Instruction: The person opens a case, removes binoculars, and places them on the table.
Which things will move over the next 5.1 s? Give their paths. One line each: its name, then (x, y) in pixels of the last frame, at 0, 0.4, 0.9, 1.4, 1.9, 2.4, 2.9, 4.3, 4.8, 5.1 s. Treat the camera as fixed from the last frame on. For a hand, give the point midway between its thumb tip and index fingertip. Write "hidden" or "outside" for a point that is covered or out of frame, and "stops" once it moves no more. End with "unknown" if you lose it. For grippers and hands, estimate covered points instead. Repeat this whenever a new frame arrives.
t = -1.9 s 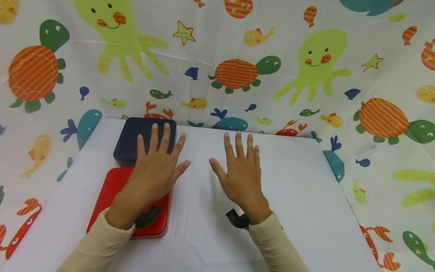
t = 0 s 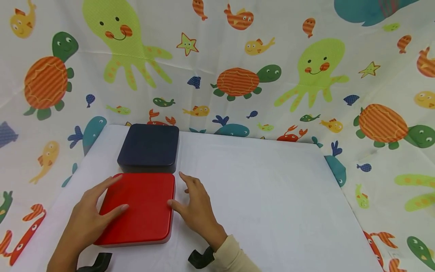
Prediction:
red square lid: (138, 207) (137, 207) (138, 208) (146, 205) (173, 202) (202, 199) (221, 203) (219, 208) stops
left hand: (119, 192) (113, 197) (114, 199) (121, 200) (153, 199) (182, 196) (203, 199) (203, 207) (206, 202) (195, 199)
right hand: (169, 187) (164, 194) (162, 197) (171, 195) (197, 193) (224, 192) (240, 197) (237, 204) (232, 194) (220, 190)

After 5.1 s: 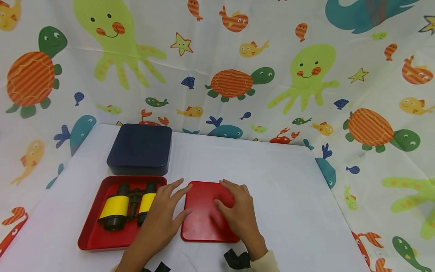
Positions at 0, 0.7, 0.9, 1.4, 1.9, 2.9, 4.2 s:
yellow and black binoculars: (133, 206) (133, 206) (133, 206) (133, 206) (133, 205) (134, 206) (152, 196)
left hand: (188, 200) (140, 199) (128, 201) (113, 203) (111, 209) (105, 213) (124, 202)
right hand: (213, 192) (168, 193) (160, 193) (149, 197) (145, 203) (147, 207) (168, 197)

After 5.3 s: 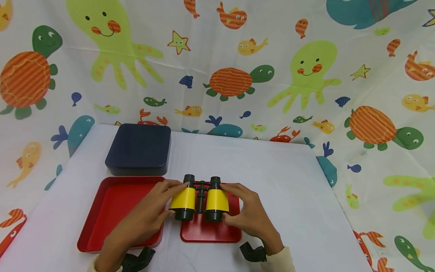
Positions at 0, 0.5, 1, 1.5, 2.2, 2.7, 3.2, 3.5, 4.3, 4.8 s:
yellow and black binoculars: (200, 199) (219, 200) (233, 201) (245, 204) (262, 207) (271, 209) stops
left hand: (178, 202) (197, 201) (212, 202) (227, 203) (245, 206) (254, 208) (258, 210) (258, 210) (244, 193) (211, 178)
right hand: (217, 201) (235, 202) (249, 204) (261, 208) (277, 211) (286, 214) (288, 215) (288, 214) (273, 194) (237, 179)

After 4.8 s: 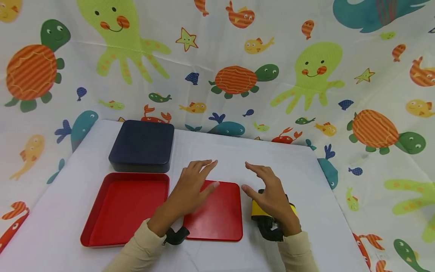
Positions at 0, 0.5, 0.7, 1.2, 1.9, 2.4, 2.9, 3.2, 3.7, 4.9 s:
dark blue square lid: (143, 142) (143, 142) (143, 142) (143, 142) (143, 142) (143, 141) (143, 137) (151, 137) (170, 137) (209, 148)
left hand: (214, 175) (181, 160) (170, 154) (148, 144) (125, 139) (121, 140) (121, 138) (129, 140) (149, 139) (191, 148)
right hand: (240, 177) (208, 161) (197, 156) (174, 149) (160, 142) (161, 145) (162, 142) (170, 139) (187, 141) (222, 153)

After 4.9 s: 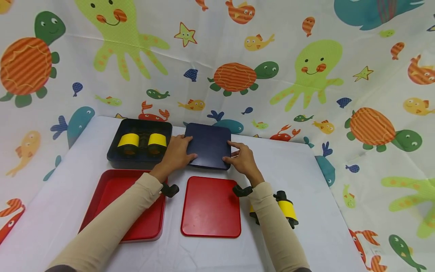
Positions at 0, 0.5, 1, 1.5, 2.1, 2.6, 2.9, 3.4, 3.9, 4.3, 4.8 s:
left hand: (190, 146) (193, 150) (193, 151) (193, 152) (186, 140) (156, 133) (141, 133) (126, 137) (121, 139) (120, 142) (119, 143)
right hand: (221, 150) (223, 154) (223, 155) (222, 155) (201, 142) (176, 137) (166, 137) (156, 138) (154, 139) stops

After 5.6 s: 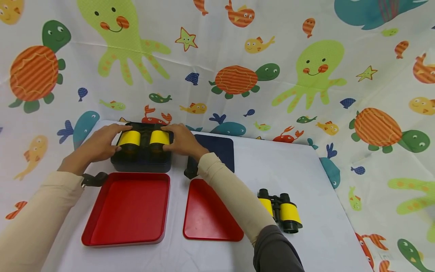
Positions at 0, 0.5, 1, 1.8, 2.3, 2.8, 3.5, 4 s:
yellow and black binoculars: (145, 141) (158, 137) (177, 140) (206, 146) (223, 151) (237, 155) (253, 158) (260, 160)
left hand: (119, 139) (134, 136) (154, 139) (186, 144) (206, 148) (222, 152) (239, 154) (246, 156)
right hand: (157, 138) (170, 136) (189, 139) (218, 146) (236, 151) (251, 156) (265, 159) (272, 162)

